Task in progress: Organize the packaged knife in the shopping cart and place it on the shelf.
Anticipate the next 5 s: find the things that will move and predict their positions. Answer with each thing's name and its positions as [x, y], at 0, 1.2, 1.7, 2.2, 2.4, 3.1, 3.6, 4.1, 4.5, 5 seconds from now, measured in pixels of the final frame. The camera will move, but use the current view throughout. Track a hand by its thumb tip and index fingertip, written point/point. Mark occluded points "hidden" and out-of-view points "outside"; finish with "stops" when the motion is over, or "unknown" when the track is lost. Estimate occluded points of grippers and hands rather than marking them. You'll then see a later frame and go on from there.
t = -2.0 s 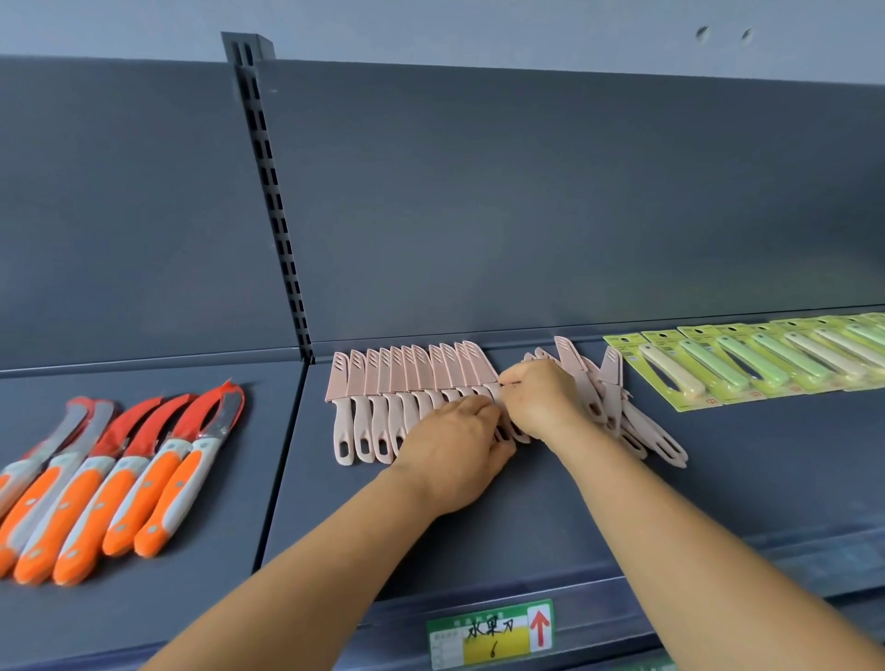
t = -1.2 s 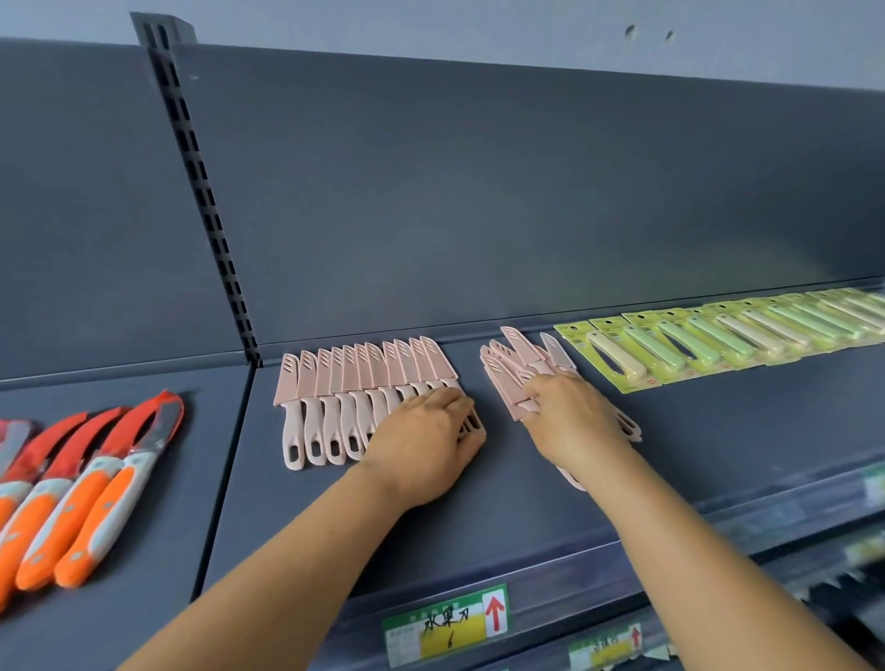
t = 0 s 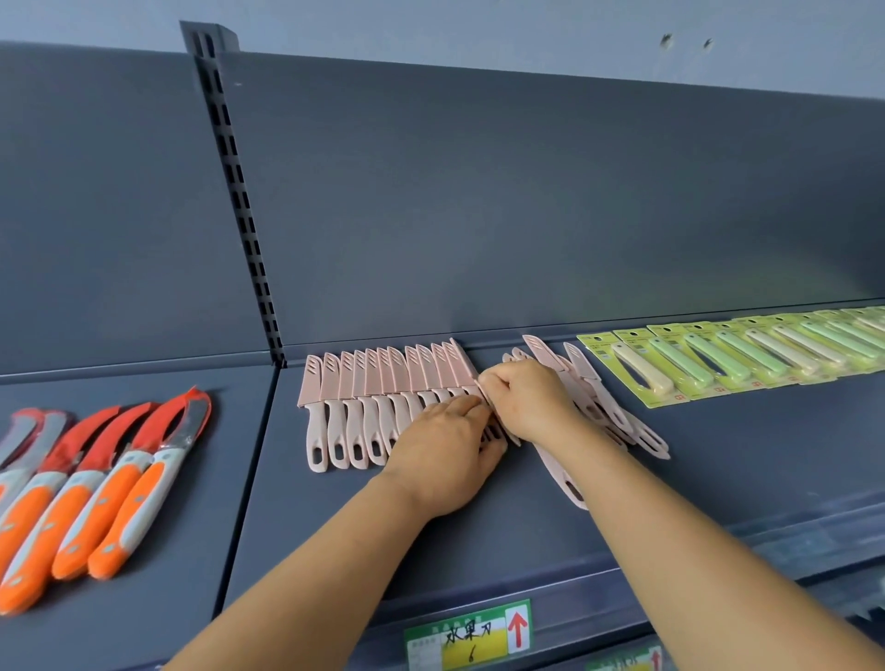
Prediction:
pink sheathed paring knife: [548, 457] [500, 386] [506, 393] [506, 393] [506, 393] hidden hidden hidden hidden hidden
pink sheathed paring knife: hidden hidden [565, 415] [572, 418] [583, 422] [516, 386] stops
left hand: [503, 434]/[497, 409] [514, 433]/[510, 403] [540, 434]/[526, 398] [536, 434]/[525, 401] [536, 432]/[524, 403] [533, 434]/[526, 401] [531, 431]/[523, 401] [542, 432]/[530, 385] [544, 432]/[535, 397] [542, 433]/[533, 398]
right hand: [499, 378]/[507, 406] [501, 384]/[524, 407] [566, 419]/[558, 413] [580, 423]/[564, 411] [603, 433]/[574, 418] [516, 388]/[516, 401] [518, 384]/[514, 393] [569, 388]/[557, 383] [582, 406]/[565, 396] [567, 390]/[557, 400]

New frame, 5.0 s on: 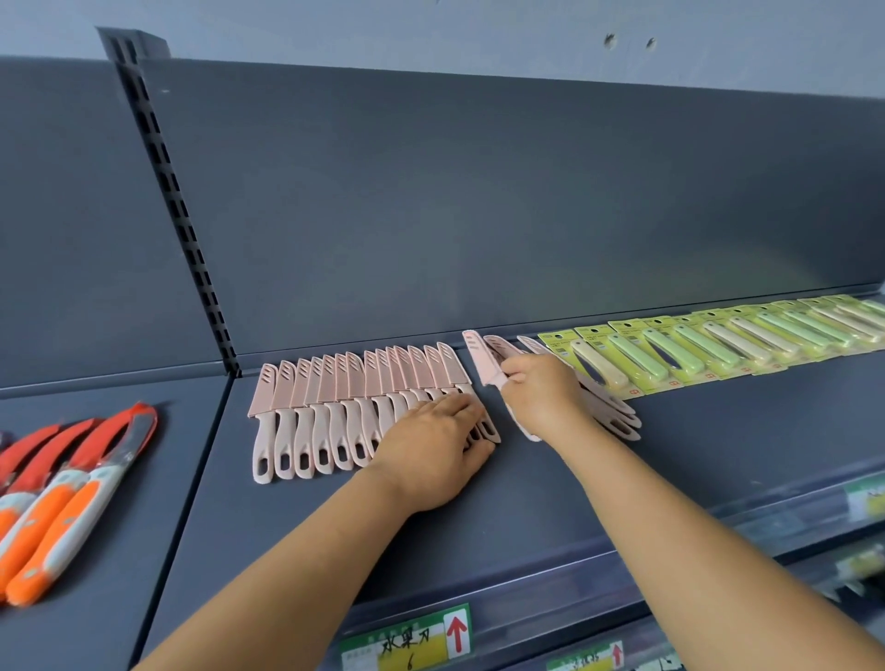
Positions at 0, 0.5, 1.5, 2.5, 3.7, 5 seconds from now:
pink sheathed paring knife: [499, 383] [481, 387] [481, 387] hidden hidden hidden
pink sheathed paring knife: hidden [512, 364] [498, 377] [486, 385] hidden hidden
pink sheathed paring knife: hidden hidden hidden hidden [523, 389] [504, 380]
pink sheathed paring knife: hidden hidden hidden hidden [539, 373] [553, 388]
left hand: [492, 434]/[486, 399] [493, 431]/[482, 385] [516, 429]/[508, 409] [512, 429]/[519, 390] [510, 424]/[511, 400] [530, 421]/[523, 381]
right hand: [521, 390]/[510, 399] [514, 381]/[499, 387] [521, 399]/[529, 409] [535, 405]/[500, 396] [555, 400]/[541, 387] [578, 403]/[563, 388]

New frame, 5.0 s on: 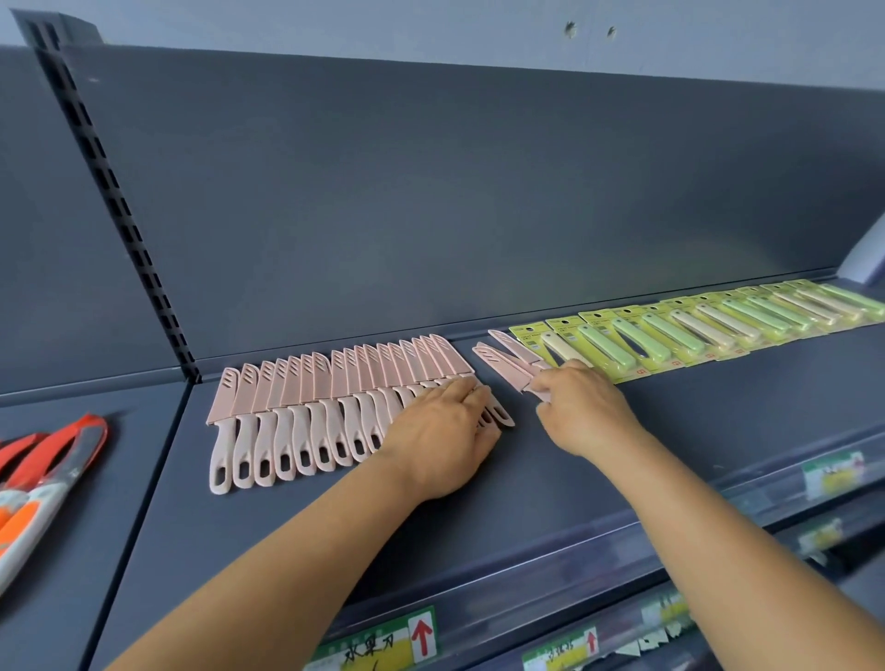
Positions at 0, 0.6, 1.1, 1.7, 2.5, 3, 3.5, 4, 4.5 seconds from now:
pink sheathed paring knife: [523, 382] [493, 372] [495, 369] [487, 375] [487, 375] hidden hidden hidden hidden
pink sheathed paring knife: [523, 368] [523, 368] [523, 368] [533, 371] [521, 373] [504, 366] [499, 372] [499, 372] hidden
pink sheathed paring knife: [534, 360] [534, 360] [534, 360] [534, 360] [534, 360] [534, 360] [539, 355] [518, 361] [515, 367]
left hand: [498, 417]/[492, 376] [509, 420]/[498, 392] [505, 418]/[498, 395] [516, 415]/[507, 371] [522, 414]/[514, 392] [520, 416]/[511, 391] [527, 411]/[515, 374] [527, 411]/[522, 383] [524, 414]/[515, 389]
right hand: [547, 395]/[533, 381] [515, 384]/[510, 398] [519, 388]/[513, 384] [555, 378]/[543, 379] [533, 384]/[534, 373] [527, 378]/[519, 374] [548, 370]/[539, 365] [541, 383]/[534, 389] [529, 384]/[530, 399]

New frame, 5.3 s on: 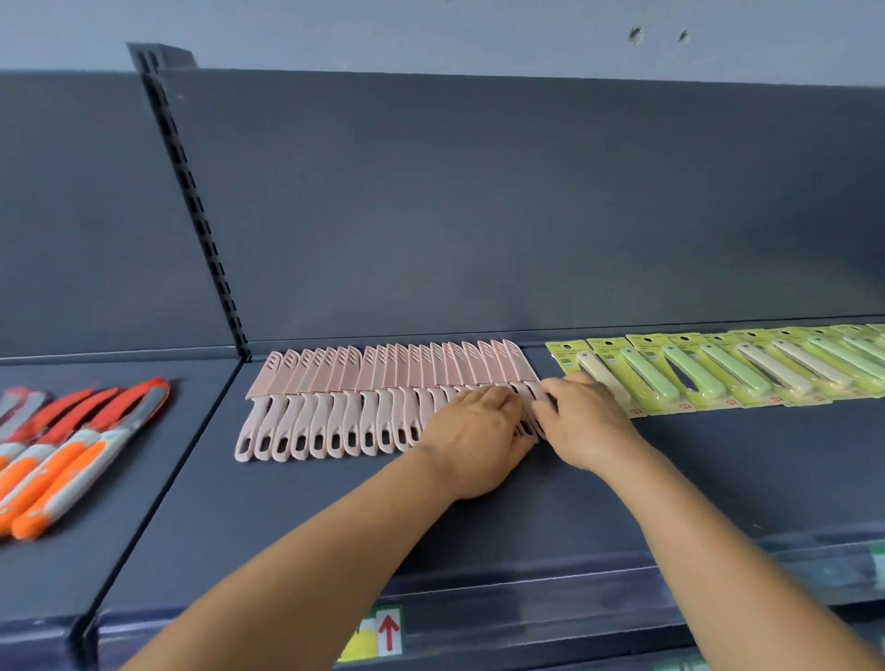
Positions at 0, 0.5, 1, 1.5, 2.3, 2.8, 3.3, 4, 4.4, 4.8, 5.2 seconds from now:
pink sheathed paring knife: [531, 385] [505, 398] hidden hidden hidden hidden hidden hidden hidden hidden hidden
orange-handled curved knife: [8, 408] [8, 408] outside outside outside outside stops
orange-handled curved knife: [17, 419] [17, 419] outside outside outside outside outside stops
orange-handled curved knife: [17, 445] [17, 445] [17, 445] [17, 445] [17, 445] outside [18, 443] outside outside outside outside
orange-handled curved knife: [33, 457] [33, 457] [3, 475] outside outside outside [48, 452] [39, 438] [25, 433] [2, 425] [16, 418]
left hand: [530, 431]/[515, 402] [291, 421]/[287, 365] outside outside outside outside outside outside outside outside outside/[0, 416]
right hand: [541, 395]/[544, 402] [310, 393]/[317, 351] outside outside outside outside [30, 489]/[55, 448] [20, 444]/[49, 435] outside/[30, 414] outside/[0, 453] [31, 441]/[61, 412]

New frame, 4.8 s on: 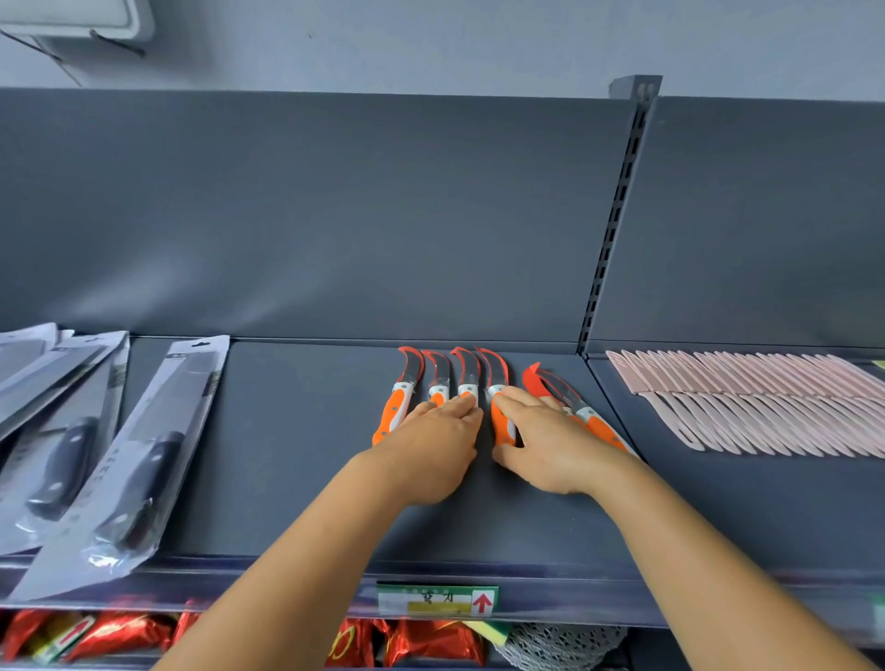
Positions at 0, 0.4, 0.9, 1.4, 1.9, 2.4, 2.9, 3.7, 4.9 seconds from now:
orange-handled curved knife: [467, 390] [466, 395] [466, 395] [466, 395] [466, 395] [466, 395] [466, 395] [471, 387] [311, 415]
orange-handled curved knife: [543, 390] [543, 390] [573, 411] [560, 406] [536, 399] [531, 393] [531, 389] [534, 394] hidden
orange-handled curved knife: [588, 416] [597, 417] [609, 418] [602, 411] [583, 407] [574, 399] [565, 397] [565, 398] hidden
left hand: [471, 440]/[478, 409] [512, 436]/[518, 389] [634, 481]/[588, 420] [554, 442]/[565, 402] [566, 440]/[554, 413] [546, 438]/[546, 396] [550, 432]/[549, 384] [432, 441]/[453, 381] outside/[8, 389]
right hand: [493, 446]/[501, 421] [539, 413]/[530, 390] [620, 438]/[592, 430] [601, 437]/[584, 410] [586, 425]/[572, 398] [582, 442]/[568, 423] [560, 439]/[553, 410] [455, 437]/[455, 410] outside/[21, 384]

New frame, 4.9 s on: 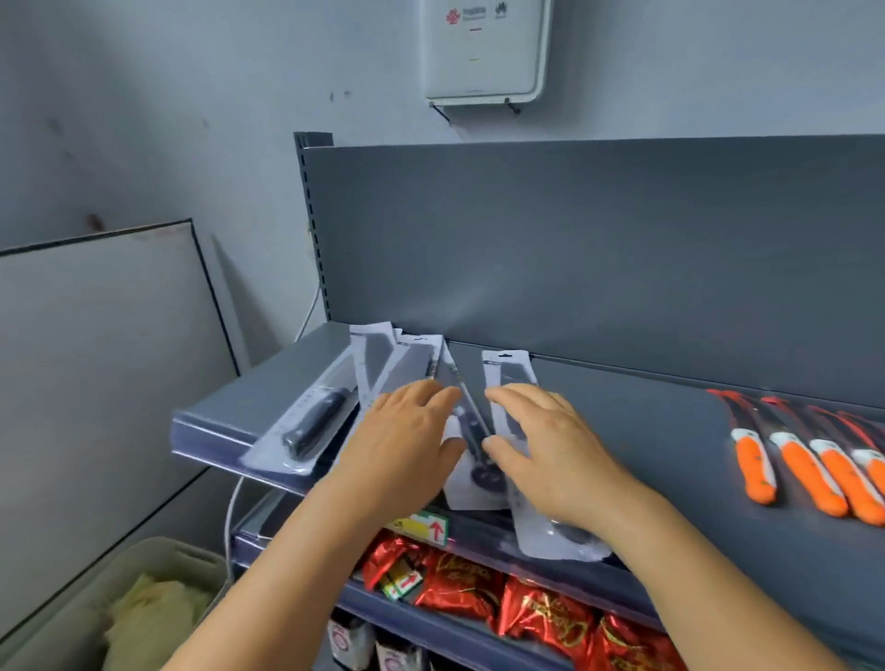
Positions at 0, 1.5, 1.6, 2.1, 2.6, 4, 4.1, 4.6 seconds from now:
packaged black-handled kitchen knife: [315, 412] [254, 375] [249, 374] [230, 389] stops
packaged black-handled kitchen knife: [373, 360] [373, 360] [373, 360] [373, 360] [381, 387] [354, 404] [342, 402] [323, 393]
packaged black-handled kitchen knife: [404, 380] [406, 405] [408, 407] [432, 402] [454, 404] [444, 405] [429, 405] [417, 406]
packaged black-handled kitchen knife: [470, 436] [470, 436] [470, 436] [470, 436] [470, 436] [470, 436] [470, 436] [469, 411]
left hand: [468, 427]/[465, 375] [264, 415]/[295, 378] [259, 412]/[291, 377] [316, 402]/[334, 362] [409, 487]/[419, 401] [300, 436]/[318, 430] [294, 440]/[301, 443] [403, 489]/[400, 409]
right hand: [481, 427]/[481, 374] [340, 434]/[358, 396] [343, 433]/[369, 389] [412, 417]/[420, 393] [444, 424]/[447, 389] [432, 426]/[434, 394] [416, 427]/[417, 396] [473, 450]/[466, 420]

